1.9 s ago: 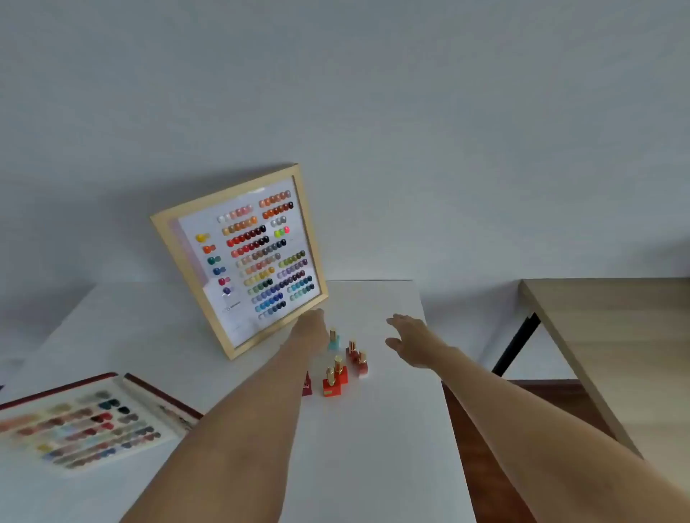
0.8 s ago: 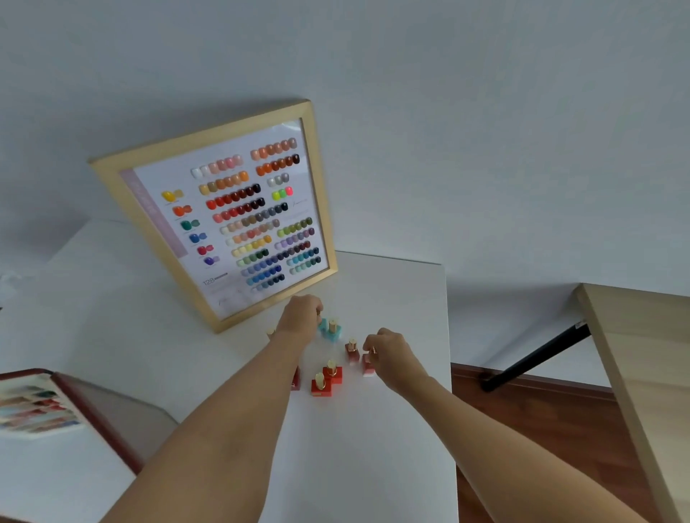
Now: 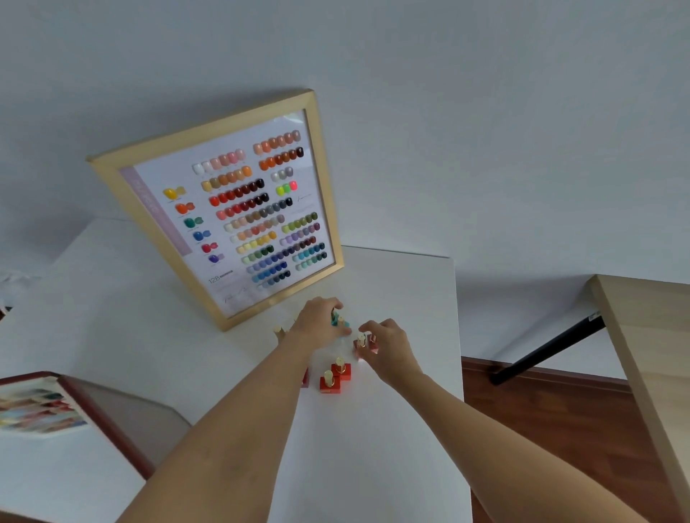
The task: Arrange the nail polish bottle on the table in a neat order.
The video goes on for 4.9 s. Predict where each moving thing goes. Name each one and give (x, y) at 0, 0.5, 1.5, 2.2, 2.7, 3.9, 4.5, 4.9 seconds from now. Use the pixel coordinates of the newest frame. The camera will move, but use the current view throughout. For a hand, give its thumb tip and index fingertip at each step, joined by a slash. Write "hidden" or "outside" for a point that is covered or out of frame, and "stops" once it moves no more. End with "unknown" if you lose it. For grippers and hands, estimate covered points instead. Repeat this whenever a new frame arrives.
pair of turquoise nail polish bottles: (340, 322) (342, 331) (417, 357) stops
pair of dusty pink nail polish bottles: (365, 344) (363, 350) (447, 364) stops
pair of bright red nail polish bottles: (335, 376) (335, 376) (335, 376) (335, 376) (335, 376) (343, 380) (417, 395) (426, 406)
pair of beige nail polish bottles: (280, 334) (280, 334) (280, 334) (280, 334) (280, 334) (304, 335) (374, 369) (383, 376)
left hand: (349, 327)/(340, 305) (339, 320)/(341, 311) (411, 349)/(419, 347) (398, 355)/(418, 319) (269, 325)/(291, 289) (304, 319)/(308, 312) (378, 357)/(376, 350) (400, 380)/(395, 379)
right hand: (357, 344)/(359, 328) (365, 340)/(363, 335) (459, 361)/(447, 359) (471, 357)/(438, 340) (372, 359)/(359, 334) (345, 372)/(339, 367) (421, 391)/(415, 378) (430, 401)/(424, 388)

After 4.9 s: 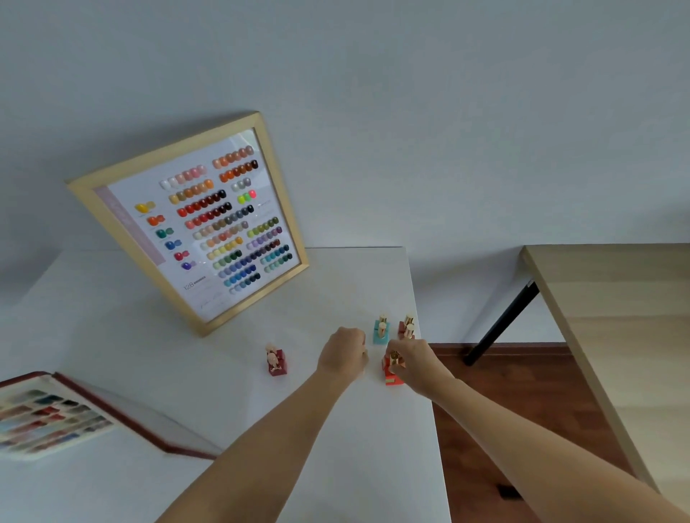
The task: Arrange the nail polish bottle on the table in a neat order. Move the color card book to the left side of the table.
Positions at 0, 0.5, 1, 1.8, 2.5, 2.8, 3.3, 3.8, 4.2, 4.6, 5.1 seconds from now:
dark red nail polish bottle: (276, 356) (276, 356) (276, 356) (308, 345) (304, 360) (304, 364) (333, 331) (345, 319) stops
dark red nail polish bottle: (277, 367) (277, 367) (277, 367) (277, 367) (277, 367) (307, 365) (340, 335) (348, 330) stops
left hand: (365, 349)/(361, 349) (364, 361)/(360, 348) (283, 361)/(273, 326) (302, 342)/(305, 336) (282, 395)/(304, 351) (306, 394)/(311, 359) (339, 351)/(339, 329) (342, 344)/(347, 314) (311, 329)/(309, 297) (245, 316)/(243, 293) outside
right hand: (392, 361)/(386, 352) (388, 370)/(380, 351) (393, 403)/(416, 367) (377, 417)/(404, 385) (377, 416)/(403, 384) (376, 416)/(403, 385) (376, 416)/(402, 385) (377, 418)/(403, 389) (378, 417)/(404, 389) (323, 421)/(335, 391) (189, 475)/(197, 435)

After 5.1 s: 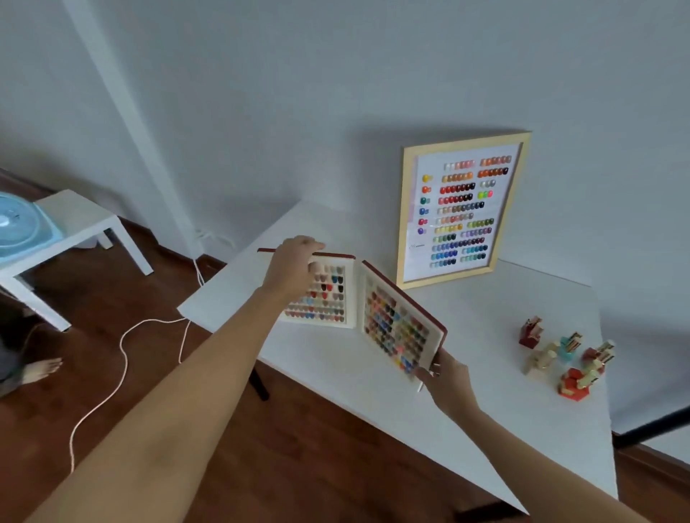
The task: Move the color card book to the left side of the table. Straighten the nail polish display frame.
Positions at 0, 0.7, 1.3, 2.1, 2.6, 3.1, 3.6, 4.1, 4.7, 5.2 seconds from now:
color card book with dark red cover: (358, 298) (338, 267) (287, 232) (286, 220) stops
left hand: (312, 260)/(320, 242) (259, 241)/(272, 234) (220, 209)/(233, 206) (224, 194)/(231, 188) (260, 187)/(260, 171) (375, 182)/(375, 168) (414, 204)/(404, 174) (407, 196)/(399, 164) (407, 194)/(397, 165) (411, 177)/(406, 149)
right hand: (417, 368)/(422, 346) (395, 327)/(396, 316) (336, 282)/(341, 276) (323, 261)/(331, 254) (337, 264)/(349, 251) (453, 261)/(461, 250) (500, 237)/(506, 232) (504, 213)/(521, 205) (507, 204)/(532, 181) (509, 213)/(534, 179)

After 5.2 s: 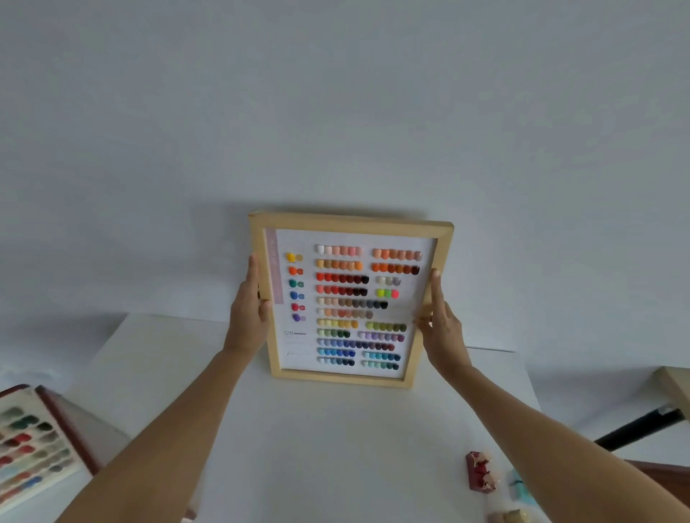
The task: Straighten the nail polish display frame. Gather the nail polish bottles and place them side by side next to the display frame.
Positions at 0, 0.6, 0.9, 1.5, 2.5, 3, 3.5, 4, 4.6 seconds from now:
pair of turquoise nail polish bottles: (522, 491) (522, 491) (522, 491) (522, 491) (522, 491) (522, 491) (531, 484) (531, 486) (517, 415)
pair of dusty pink nail polish bottles: (565, 494) (565, 494) (565, 494) (565, 494) (565, 494) (565, 494) (565, 493) (564, 493) (550, 427)
wooden nail color display frame: (347, 301) (348, 298) (346, 298) (346, 299) (331, 288) stops
left hand: (270, 294)/(251, 255) (271, 292)/(254, 254) (273, 296)/(251, 256) (275, 302)/(247, 261) (373, 374)/(365, 338) (515, 473)/(509, 435) (541, 498)/(539, 460) (538, 493)/(538, 468) (522, 417)/(520, 396)
right hand: (416, 317)/(436, 274) (413, 316)/(432, 274) (414, 313)/(432, 274) (420, 319)/(439, 276) (551, 397)/(561, 363) (605, 510)/(590, 470) (576, 500)/(563, 469) (578, 492)/(564, 469) (565, 427)/(554, 409)

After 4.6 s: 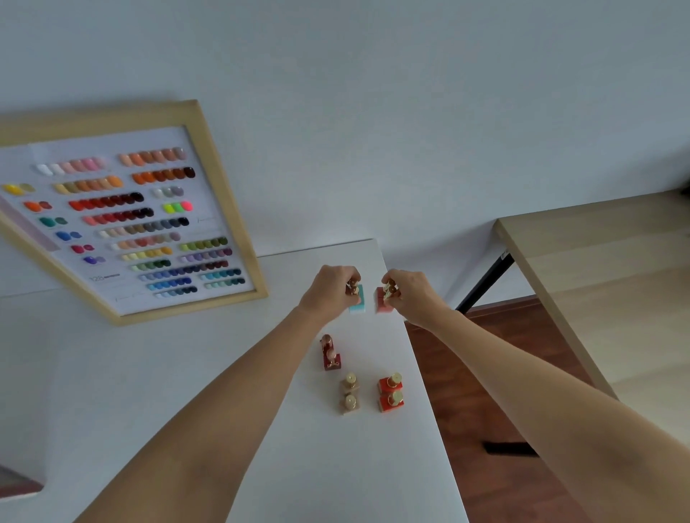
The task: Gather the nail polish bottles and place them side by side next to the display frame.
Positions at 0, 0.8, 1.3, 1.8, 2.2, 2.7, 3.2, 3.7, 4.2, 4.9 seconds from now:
pair of turquoise nail polish bottles: (356, 297) (352, 252) stops
pair of dusty pink nail polish bottles: (385, 298) (366, 247) stops
pair of bright red nail polish bottles: (390, 393) (390, 393) (390, 393) (390, 393) (390, 393) (389, 393) (388, 395) (389, 395) (386, 397) (387, 317)
pair of beige nail polish bottles: (349, 394) (349, 394) (349, 394) (349, 394) (349, 394) (350, 395) (356, 392) (365, 401) (365, 405) (348, 324)
left hand: (355, 297)/(355, 279) (348, 245)/(349, 233) (354, 251)/(351, 236) (349, 271)/(343, 247) (333, 360)/(345, 336) (348, 414)/(352, 370) (358, 405)/(358, 379) (374, 392)/(365, 384) (370, 403)/(369, 389) (351, 323)/(344, 313)
right hand: (393, 295)/(386, 281) (374, 239)/(364, 231) (372, 242)/(364, 227) (390, 275)/(381, 250) (421, 359)/(392, 346) (394, 413)/(386, 374) (394, 405)/(387, 377) (398, 399)/(390, 381) (393, 399)/(386, 379) (393, 319)/(391, 298)

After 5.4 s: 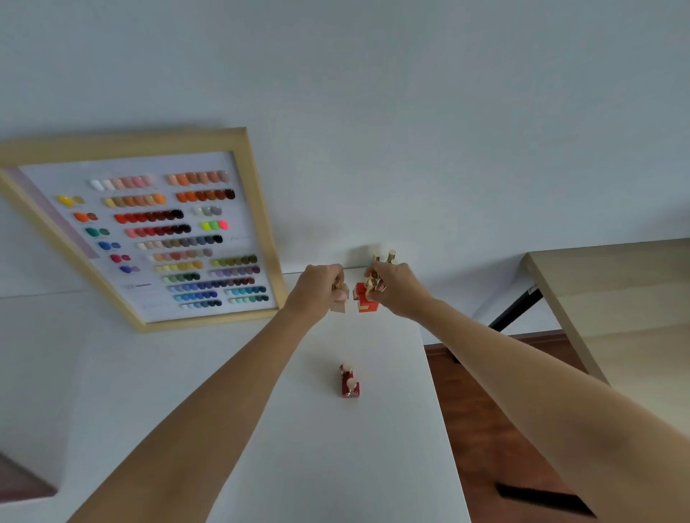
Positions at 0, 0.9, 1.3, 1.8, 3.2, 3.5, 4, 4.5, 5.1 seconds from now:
pair of bright red nail polish bottles: (367, 297) (356, 279) (358, 278) (361, 273) (362, 268) stops
pair of beige nail polish bottles: (340, 298) (342, 273) (342, 278) (345, 274) (347, 268) stops
dark red nail polish bottle: (347, 374) (347, 374) (347, 374) (347, 374) (347, 374) (347, 374) (343, 367) (330, 295) (332, 267)
dark red nail polish bottle: (350, 388) (350, 388) (350, 388) (350, 388) (350, 388) (350, 388) (349, 387) (360, 349) (351, 307)
left hand: (345, 293)/(339, 286) (350, 282)/(341, 254) (355, 301)/(337, 274) (357, 288)/(347, 273) (344, 288)/(335, 280) (336, 348)/(354, 333) (336, 362)/(343, 351) (327, 285)/(324, 286) (328, 261)/(325, 258)
right hand: (370, 293)/(369, 277) (357, 276)/(355, 250) (389, 292)/(404, 262) (387, 280)/(386, 270) (391, 287)/(404, 267) (392, 350)/(384, 340) (344, 390)/(357, 381) (359, 341)/(364, 339) (353, 295)/(357, 290)

